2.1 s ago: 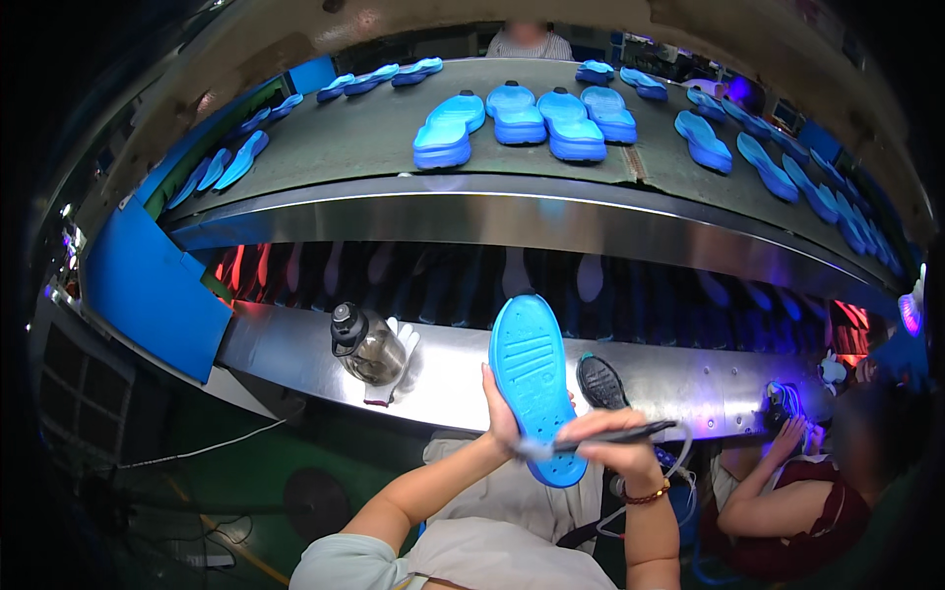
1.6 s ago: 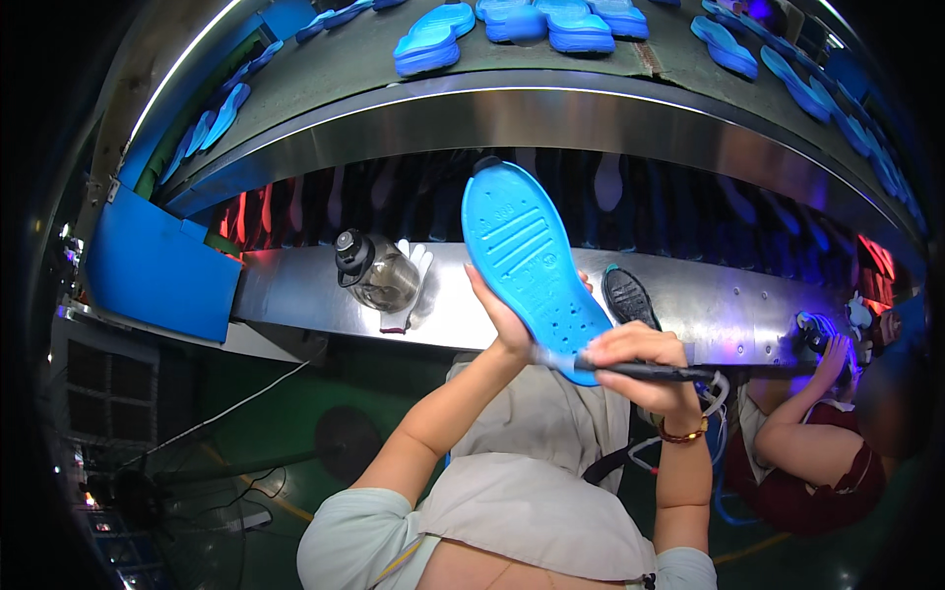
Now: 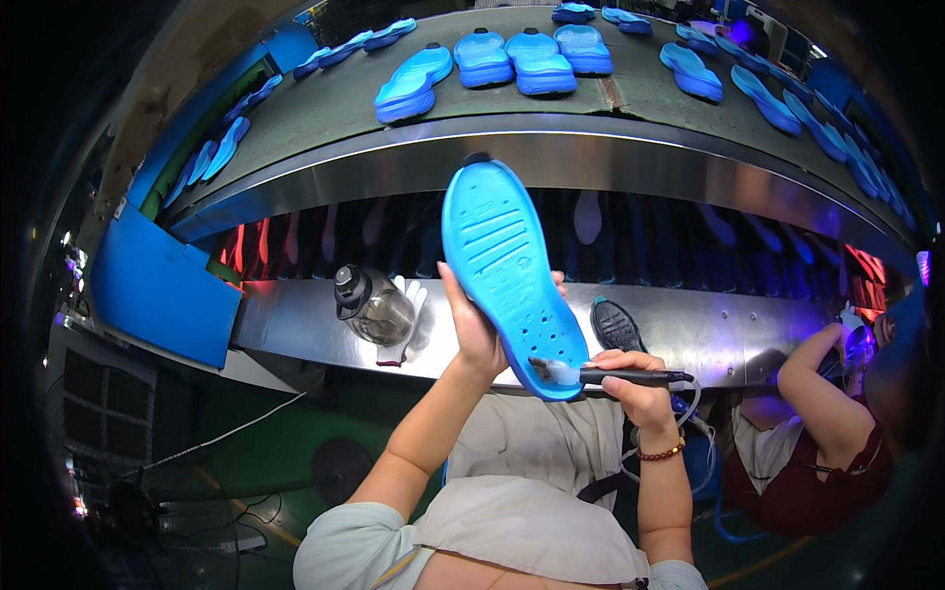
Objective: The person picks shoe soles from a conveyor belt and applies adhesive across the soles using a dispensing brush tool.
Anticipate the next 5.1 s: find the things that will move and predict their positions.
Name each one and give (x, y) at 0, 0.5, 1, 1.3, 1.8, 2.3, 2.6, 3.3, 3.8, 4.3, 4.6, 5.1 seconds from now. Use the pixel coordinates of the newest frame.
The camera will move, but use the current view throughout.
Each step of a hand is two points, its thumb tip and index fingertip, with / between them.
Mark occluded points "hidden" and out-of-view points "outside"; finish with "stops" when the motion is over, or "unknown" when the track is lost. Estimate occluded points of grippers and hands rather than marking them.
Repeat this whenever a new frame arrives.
blue shoe sole: (511, 280) (606, 279) (587, 351) (574, 350) (543, 334) (528, 331) (528, 327) (509, 305) (536, 269) (571, 258) (574, 248) (602, 356)
black adhesive dispensing brush: (613, 376) (607, 382) (629, 397) (633, 377) (636, 415) (579, 429) (589, 396) (608, 422) (621, 367) (605, 403) (619, 373) (616, 427)
left hand: (437, 267)/(535, 250) (531, 301)/(575, 296) (552, 327)/(573, 352) (535, 316)/(564, 340) (468, 271)/(529, 300) (476, 292)/(547, 291) (470, 290)/(545, 277) (441, 271)/(520, 258) (472, 270)/(546, 259) (511, 285)/(555, 271) (504, 275)/(546, 256) (568, 323)/(588, 334)
right hand: (603, 385)/(599, 368) (593, 391)/(589, 372) (613, 412)/(602, 394) (621, 390)/(614, 372) (620, 429)/(616, 409) (560, 419)/(558, 410) (562, 394)/(559, 380) (588, 428)/(580, 411) (612, 381)/(607, 362) (586, 411)/(583, 394) (604, 382)/(603, 364) (601, 435)/(591, 428)

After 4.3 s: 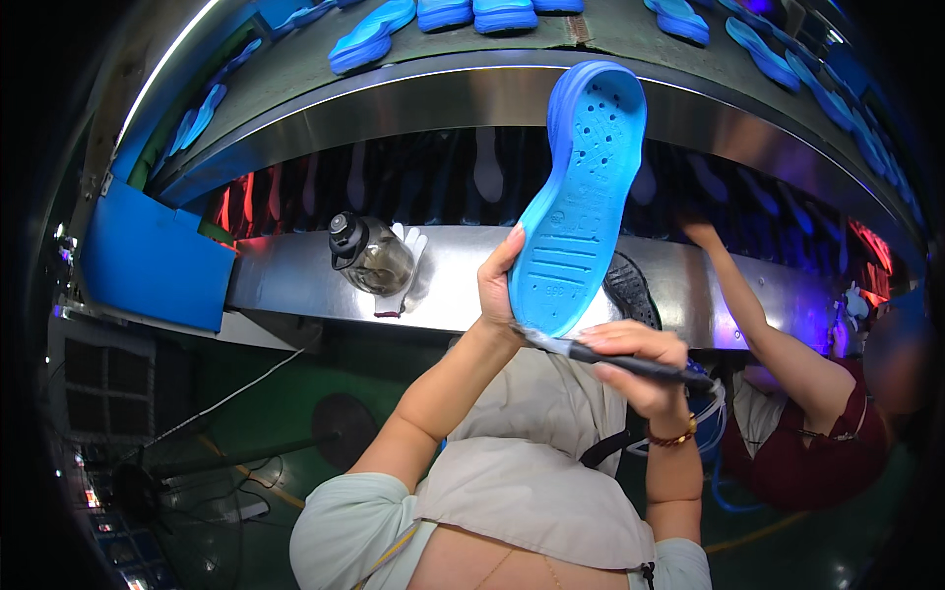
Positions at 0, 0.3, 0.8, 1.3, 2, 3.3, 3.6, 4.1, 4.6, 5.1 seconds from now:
blue shoe sole: (580, 202) (584, 192) (611, 307) (577, 306) (578, 286) (224, 93) stops
black adhesive dispensing brush: (617, 360) (633, 328) (626, 386) (651, 357) (655, 271) hidden hidden hidden hidden hidden
blue shoe sole: (371, 37) (371, 37) (371, 37) (371, 37) (371, 37) (371, 37) (358, 31) outside outside outside
blue shoe sole: (444, 12) (444, 12) (444, 12) (444, 12) (444, 12) (444, 12) (444, 12) outside outside (473, 2)
blue shoe sole: (503, 15) (503, 15) (503, 15) (503, 15) (503, 15) (503, 15) (503, 15) outside (539, 3) outside
left hand: (518, 227)/(565, 214) (510, 216)/(556, 197) (579, 271)/(598, 283) (565, 270)/(576, 287) (545, 272)/(573, 280) (207, 119)/(237, 102) (376, 59)/(389, 17) (445, 25)/(461, 8) outside (559, 17)/(584, 2)
right hand: (597, 368)/(594, 348) (616, 336)/(617, 317) (610, 393)/(601, 386) (641, 362)/(630, 350) (647, 271)/(646, 265) (631, 159)/(655, 117) (627, 161)/(653, 121) (626, 155)/(645, 123) (636, 148)/(639, 123) (614, 152)/(617, 119)

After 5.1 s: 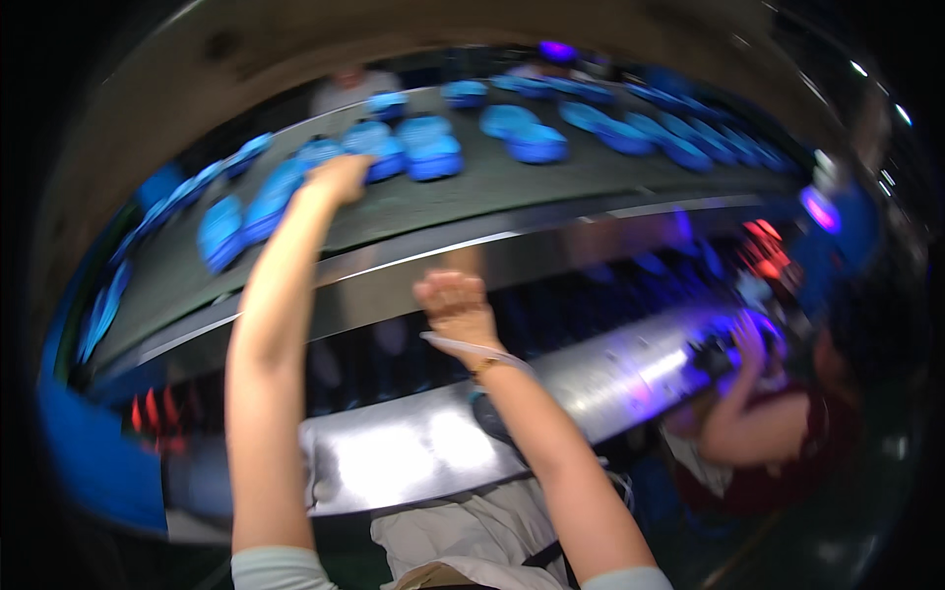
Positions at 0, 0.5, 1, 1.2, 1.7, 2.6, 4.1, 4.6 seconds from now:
black adhesive dispensing brush: hidden hidden hidden hidden hidden (524, 432) (464, 465) (471, 490)
blue shoe sole: (222, 233) (222, 233) (222, 233) (222, 233) (317, 162) (429, 497) (412, 480) (349, 456)
blue shoe sole: (275, 199) (273, 181) (258, 192) (314, 168) (364, 160) (364, 160) hidden hidden
blue shoe sole: (316, 159) (407, 149) (407, 149) (407, 149) (407, 149) (407, 149) hidden hidden
blue shoe sole: (372, 150) (457, 134) (457, 134) (457, 134) (457, 134) (457, 134) hidden hidden
left hand: (350, 189)/(371, 160) (264, 197)/(251, 158) (260, 206)/(244, 196) (293, 191)/(282, 185) (330, 164)/(316, 157) (390, 457)/(450, 452) (352, 447)/(424, 426) (294, 452)/(360, 407)

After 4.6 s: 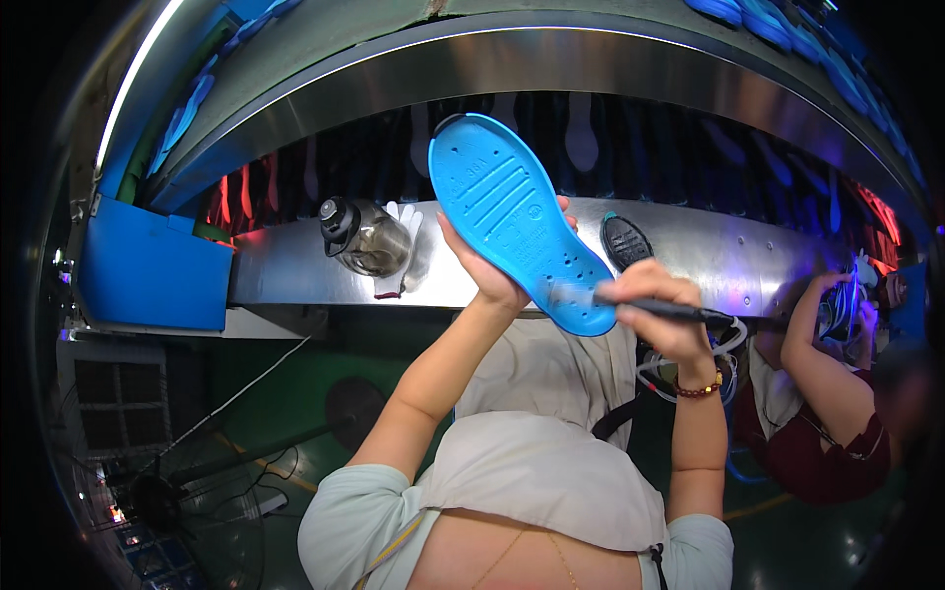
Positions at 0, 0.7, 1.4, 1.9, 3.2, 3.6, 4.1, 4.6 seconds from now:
black adhesive dispensing brush: (635, 304) (628, 324) (640, 325) (661, 360) (641, 315) (616, 348) (631, 331) (609, 328)
blue shoe sole: (517, 224) (503, 207) (628, 223) (604, 311) (551, 283) (522, 250) (510, 229) (567, 188)
left hand: (433, 215)/(534, 178) (414, 199)/(511, 156) (544, 236)/(586, 226) (566, 281)/(580, 304) (490, 234)/(576, 233) (446, 218)/(534, 197) (429, 186)/(530, 167) (502, 225)/(546, 203)
right hand: (616, 320)/(611, 295) (613, 333)/(607, 313) (617, 335)/(611, 310) (637, 368)/(625, 354) (613, 322)/(615, 306) (597, 350)/(591, 332) (627, 342)/(620, 323) (609, 331)/(609, 308)

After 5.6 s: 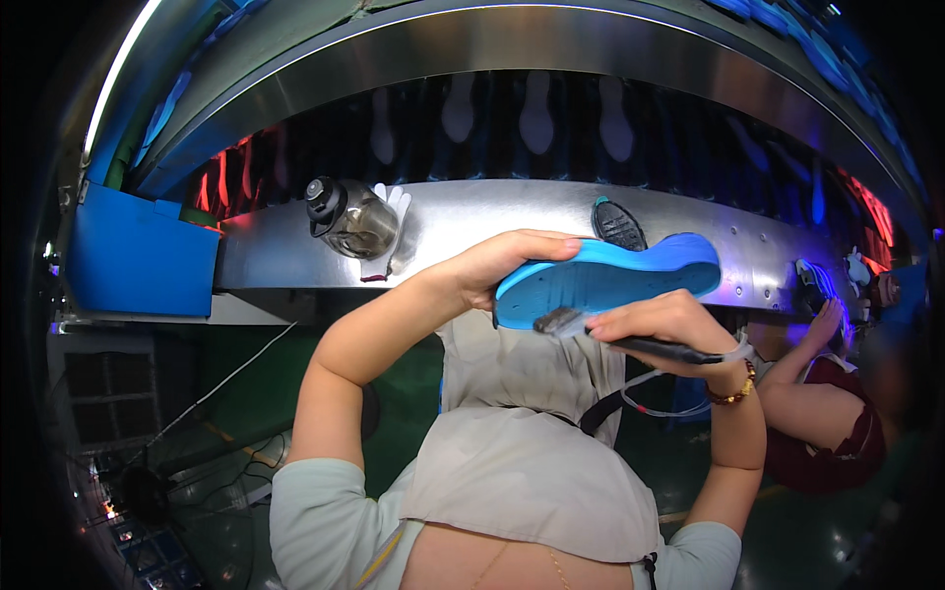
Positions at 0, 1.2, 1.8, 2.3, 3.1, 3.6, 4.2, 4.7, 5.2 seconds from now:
black adhesive dispensing brush: (632, 339) (719, 293) (647, 269) (668, 306) (671, 297) (679, 288) (620, 223) (574, 279) (609, 279)
blue shoe sole: (605, 283) (470, 208) (181, 81) stops
blue shoe sole: outside outside outside outside outside (480, 74) (560, 264) (537, 236) (569, 263)
left hand: (578, 243)/(602, 257) (392, 246)/(450, 219) outside outside outside (387, 162)/(418, 143) (498, 222)/(587, 232) (490, 209)/(557, 213) (509, 213)/(587, 219)
right hand: (624, 349)/(608, 333) (729, 297)/(706, 281) (667, 271)/(653, 262) (678, 303)/(667, 291) (673, 294)/(666, 281) (670, 276)/(663, 260) (621, 221)/(613, 206) (558, 274)/(559, 258) (583, 283)/(576, 259)

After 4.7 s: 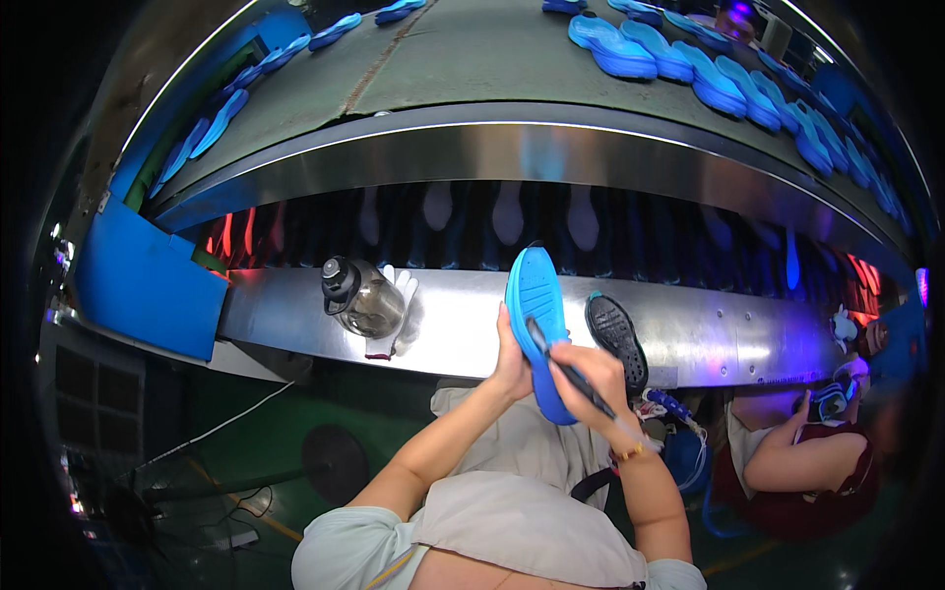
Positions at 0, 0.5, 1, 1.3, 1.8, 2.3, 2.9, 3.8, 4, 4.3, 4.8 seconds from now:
black adhesive dispensing brush: (571, 373) (604, 376) (636, 345) (634, 355) (641, 382) (630, 414) (621, 408) (609, 410) (618, 380) (619, 382) (623, 371)
blue shoe sole: (540, 333) (569, 360) (572, 361) (569, 365) (574, 339) (536, 300) (523, 286) (527, 284) (528, 286) (526, 280) (585, 255)
left hand: (498, 304)/(558, 309) (516, 311)/(586, 317) (515, 317)/(590, 328) (514, 322)/(591, 336) (507, 305)/(588, 306) (460, 288)/(565, 275) (444, 281)/(533, 261) (450, 271)/(534, 262) (452, 274)/(537, 266) (446, 273)/(531, 256) (538, 315)/(583, 286)
right hand: (557, 369)/(559, 355) (581, 380)/(576, 359) (612, 346)/(608, 332) (618, 353)/(613, 339) (627, 394)/(621, 377) (608, 418)/(602, 404) (599, 414)/(593, 398) (586, 411)/(584, 395) (597, 390)/(595, 375) (599, 389)/(599, 369) (622, 375)/(613, 356)

